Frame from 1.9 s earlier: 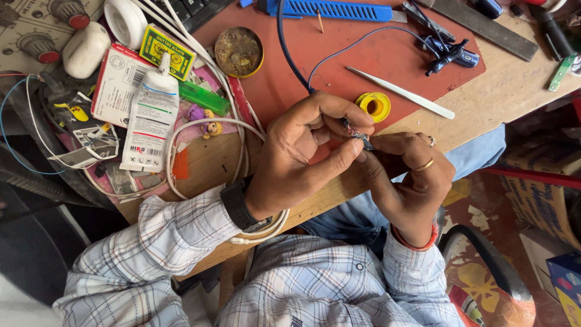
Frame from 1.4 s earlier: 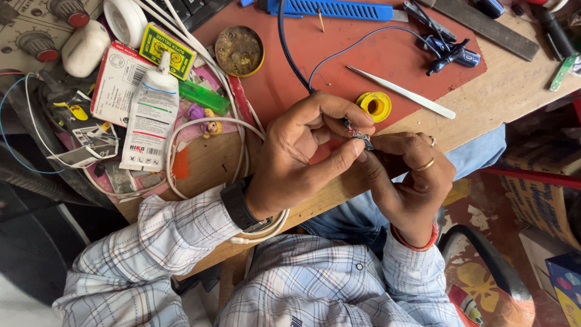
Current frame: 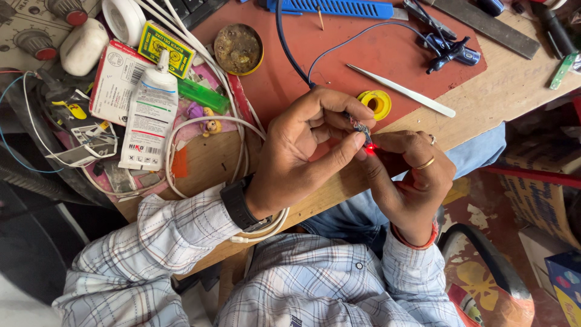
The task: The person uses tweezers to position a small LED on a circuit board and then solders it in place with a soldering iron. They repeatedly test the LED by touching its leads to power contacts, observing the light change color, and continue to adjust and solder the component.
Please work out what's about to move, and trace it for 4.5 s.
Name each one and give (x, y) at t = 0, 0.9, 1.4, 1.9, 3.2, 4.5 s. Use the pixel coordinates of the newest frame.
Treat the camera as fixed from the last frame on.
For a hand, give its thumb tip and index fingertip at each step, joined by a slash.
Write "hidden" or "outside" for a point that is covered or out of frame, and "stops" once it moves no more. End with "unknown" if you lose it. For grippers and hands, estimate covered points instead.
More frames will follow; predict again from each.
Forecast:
left hand: (357, 140)/(358, 120) (357, 138)/(358, 118) (357, 139)/(356, 96) (356, 140)/(350, 91) (357, 145)/(357, 102) (356, 143)/(354, 102)
right hand: (362, 151)/(378, 147) (362, 148)/(377, 144) (362, 148)/(379, 134) (361, 149)/(378, 142) stops

